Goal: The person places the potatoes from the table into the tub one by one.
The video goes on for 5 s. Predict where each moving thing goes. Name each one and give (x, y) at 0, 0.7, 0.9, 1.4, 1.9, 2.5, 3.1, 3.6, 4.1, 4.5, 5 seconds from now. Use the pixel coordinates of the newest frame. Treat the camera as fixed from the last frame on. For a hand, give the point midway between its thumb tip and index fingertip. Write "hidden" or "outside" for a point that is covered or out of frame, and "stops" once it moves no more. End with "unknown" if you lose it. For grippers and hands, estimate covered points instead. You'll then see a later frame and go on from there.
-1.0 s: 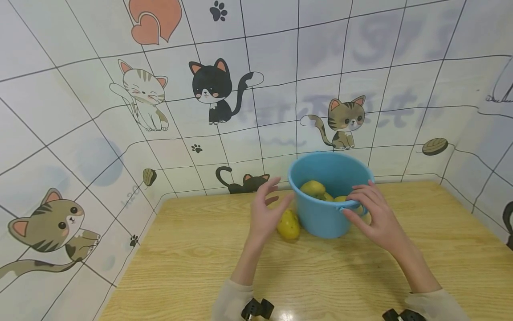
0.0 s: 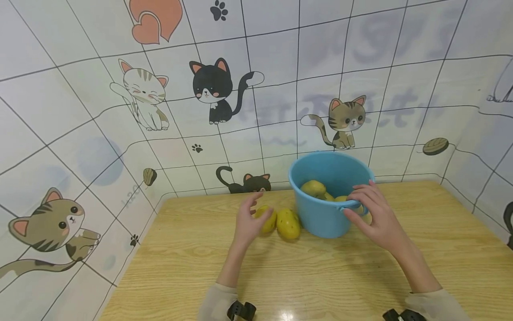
yellow potato: (265, 219) (266, 218) (265, 217) (263, 218) (261, 207) (265, 190) (281, 179) (299, 174) (327, 195) stops
left hand: (271, 201) (272, 212) (270, 215) (268, 216) (264, 205) (269, 188) (284, 175) (304, 170) (312, 172) (308, 177) (298, 185)

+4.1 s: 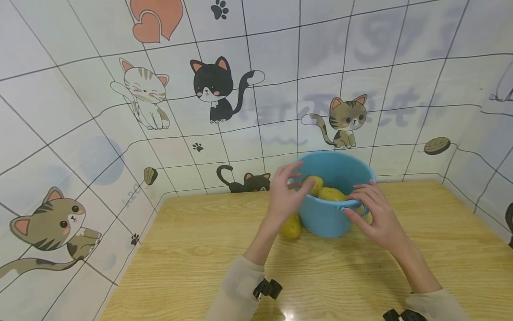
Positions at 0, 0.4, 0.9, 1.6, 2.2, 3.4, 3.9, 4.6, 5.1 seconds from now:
yellow potato: (290, 226) (290, 226) (290, 226) (290, 226) (290, 226) (289, 219) (285, 213) (273, 194) (270, 184)
left hand: (313, 171) (309, 176) (299, 184) (288, 196) (288, 208) (295, 218) (290, 213) (277, 192) (273, 181)

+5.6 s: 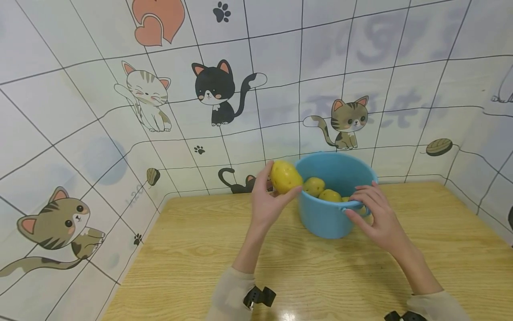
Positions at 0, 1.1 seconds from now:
yellow potato: (286, 178) (330, 188)
left hand: (289, 173) (323, 175)

